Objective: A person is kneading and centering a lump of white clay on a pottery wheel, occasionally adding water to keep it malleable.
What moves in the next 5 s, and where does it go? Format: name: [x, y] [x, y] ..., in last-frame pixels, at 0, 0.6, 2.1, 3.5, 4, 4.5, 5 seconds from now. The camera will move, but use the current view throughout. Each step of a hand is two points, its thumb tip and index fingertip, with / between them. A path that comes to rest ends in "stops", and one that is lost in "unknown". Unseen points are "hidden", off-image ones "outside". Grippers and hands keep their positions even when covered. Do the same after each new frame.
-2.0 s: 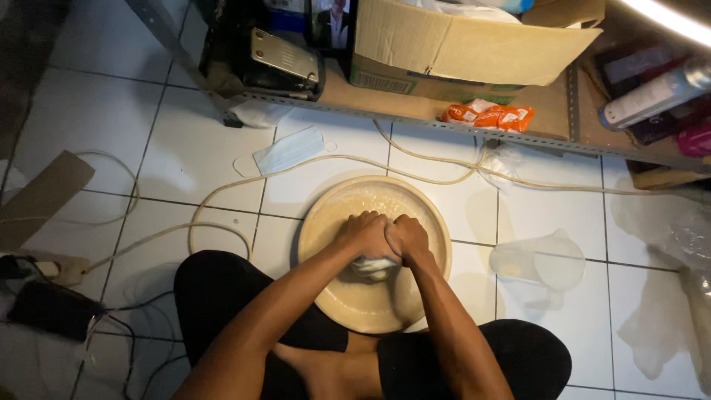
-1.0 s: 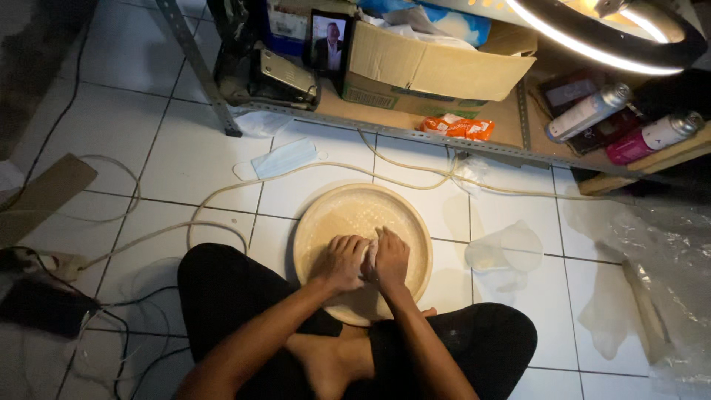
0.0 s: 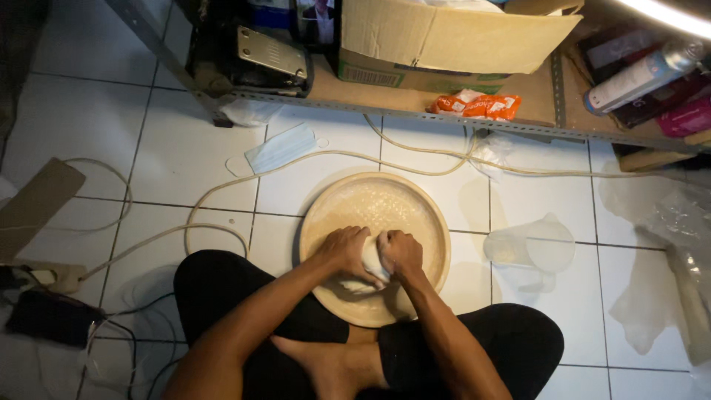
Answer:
white clay lump: [369, 267] [366, 288] [377, 256] [374, 305] [369, 279] [374, 264] [368, 290]
left hand: [378, 287]/[370, 238] [361, 299]/[359, 268] [384, 279]/[376, 230] [372, 325]/[372, 270] [391, 293]/[379, 255] [393, 276]/[378, 241] [374, 303]/[370, 268]
right hand: [380, 233]/[384, 248] [381, 268]/[387, 265] [387, 230]/[390, 242] [378, 274]/[381, 271] [379, 248]/[386, 262] [394, 225]/[395, 242] [378, 261]/[387, 264]

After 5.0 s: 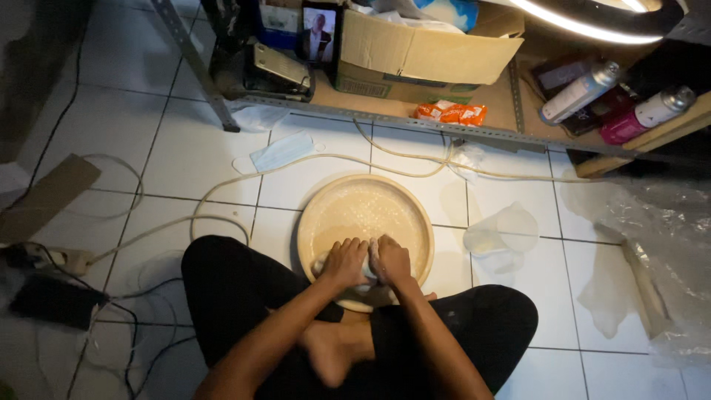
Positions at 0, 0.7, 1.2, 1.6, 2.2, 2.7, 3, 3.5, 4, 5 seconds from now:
white clay lump: [362, 270] [368, 269] [374, 257] [369, 246] [370, 234] [369, 255] [371, 263] [369, 259] [370, 256] [367, 246]
left hand: [369, 282]/[364, 249] [381, 270]/[374, 273] [380, 286]/[379, 226] [370, 256]/[371, 228] [385, 255]/[372, 220] [364, 264]/[369, 239] [368, 260]/[370, 246] [368, 279]/[371, 240] [362, 259]/[370, 242] [363, 254]/[363, 233]
right hand: [371, 242]/[379, 247] [386, 277]/[380, 248] [385, 242]/[387, 230] [376, 225]/[385, 234] [386, 211]/[388, 227] [380, 242]/[389, 233] [384, 259]/[389, 254] [374, 242]/[383, 242] [374, 241]/[385, 243] [373, 224]/[382, 236]

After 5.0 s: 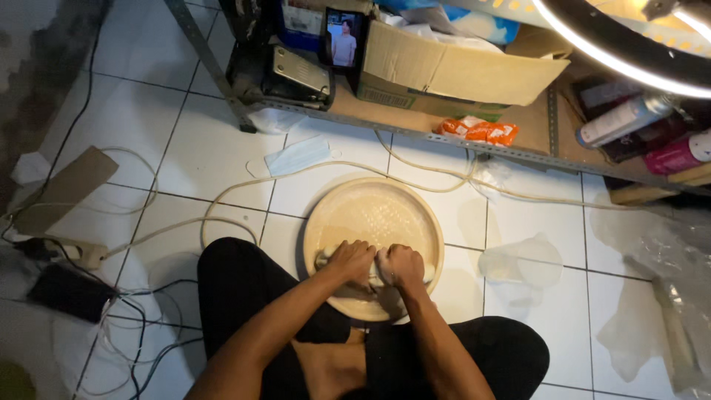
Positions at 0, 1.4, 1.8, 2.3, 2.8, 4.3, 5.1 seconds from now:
white clay lump: [374, 270] [374, 272] [357, 262] [342, 260] [354, 263] [372, 278] [370, 287]
left hand: [369, 279]/[371, 255] [371, 281]/[369, 253] [346, 275]/[358, 245] [331, 288]/[323, 255] [354, 290]/[342, 267] [388, 260]/[387, 249] [380, 297]/[369, 280]
right hand: [383, 249]/[391, 259] [403, 282]/[408, 274] [358, 247]/[382, 226] [367, 231]/[375, 237] [378, 236]/[383, 238] [399, 234]/[404, 244] [404, 234]/[392, 262]

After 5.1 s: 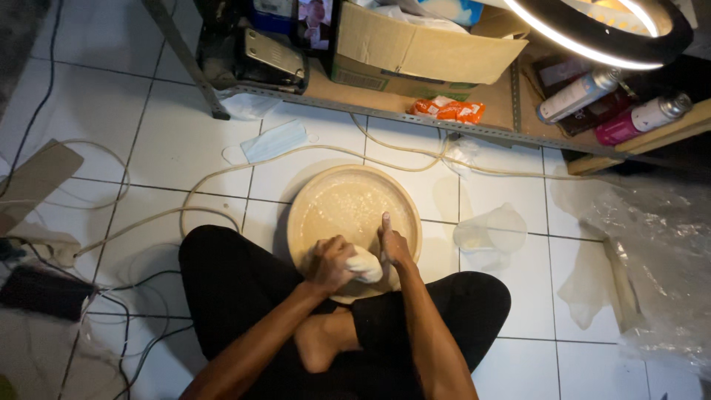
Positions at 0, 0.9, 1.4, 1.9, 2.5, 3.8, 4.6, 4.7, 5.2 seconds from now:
white clay lump: [355, 264] [359, 243] [367, 233] [364, 235] [361, 257] [363, 256] [351, 226] [356, 228] [366, 251]
left hand: [365, 273]/[354, 258] [356, 260]/[359, 227] [379, 252]/[366, 218] [380, 248]/[367, 212] [362, 277]/[346, 261] [383, 268]/[373, 234] [350, 251]/[362, 205] [363, 251]/[364, 201] [371, 276]/[368, 217]
right hand: [385, 212]/[375, 240] [360, 231]/[369, 225] [368, 205]/[370, 220] [381, 198]/[381, 216] [374, 224]/[387, 232] [353, 200]/[370, 228] [363, 185]/[360, 194] [370, 184]/[363, 185] [370, 209]/[369, 225]

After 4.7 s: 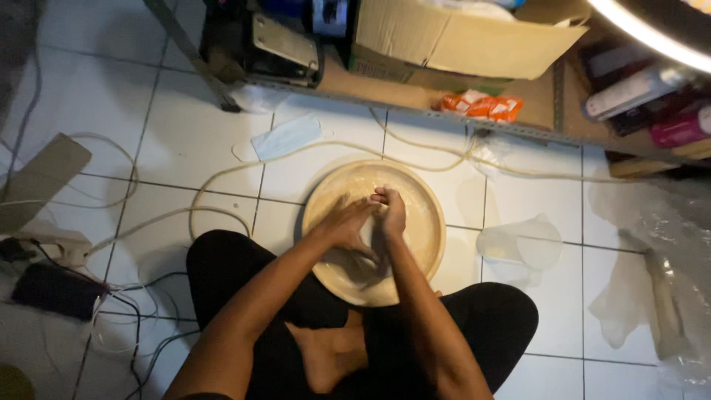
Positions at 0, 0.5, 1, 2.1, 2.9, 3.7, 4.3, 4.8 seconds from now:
white clay lump: [370, 234] [380, 261] [381, 250] [367, 276] [366, 276] [365, 265] [361, 290] [362, 286]
left hand: [377, 261]/[380, 205] [385, 288]/[383, 224] [404, 257]/[386, 216] [360, 284]/[369, 255] [374, 290]/[368, 247] [387, 269]/[372, 234] [360, 291]/[358, 272] [367, 302]/[362, 275]
right hand: [387, 189]/[378, 189] [386, 218]/[384, 232] [389, 200]/[389, 219] [373, 271]/[378, 254] [371, 244]/[379, 252] [386, 220]/[385, 236] [372, 275]/[376, 278] [369, 277]/[377, 272]

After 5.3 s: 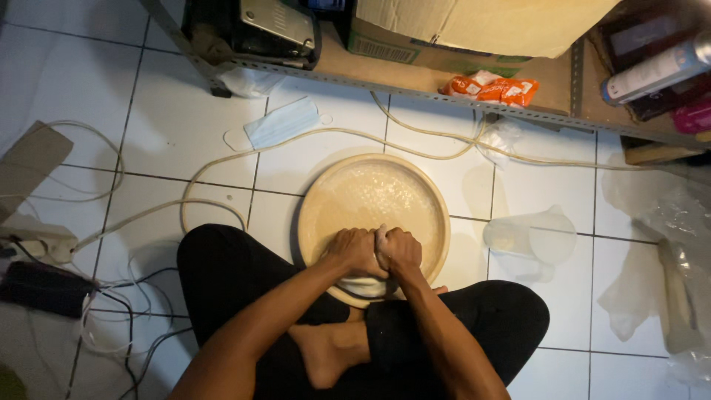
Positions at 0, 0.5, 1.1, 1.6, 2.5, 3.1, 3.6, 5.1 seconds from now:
white clay lump: [366, 274] [368, 276] [354, 263] [356, 260] [389, 235] [388, 237] [385, 228] [378, 246]
left hand: [391, 279]/[372, 241] [378, 279]/[377, 229] [402, 278]/[402, 243] [370, 262]/[347, 229] [382, 245]/[390, 230] [405, 249]/[402, 211] [405, 243]/[392, 198] [400, 255]/[386, 215]
right hand: [381, 226]/[387, 248] [383, 232]/[398, 227] [412, 219]/[415, 235] [423, 220]/[401, 247] [399, 215]/[393, 216] [402, 198]/[398, 218] [400, 189]/[398, 210] [397, 206]/[397, 223]

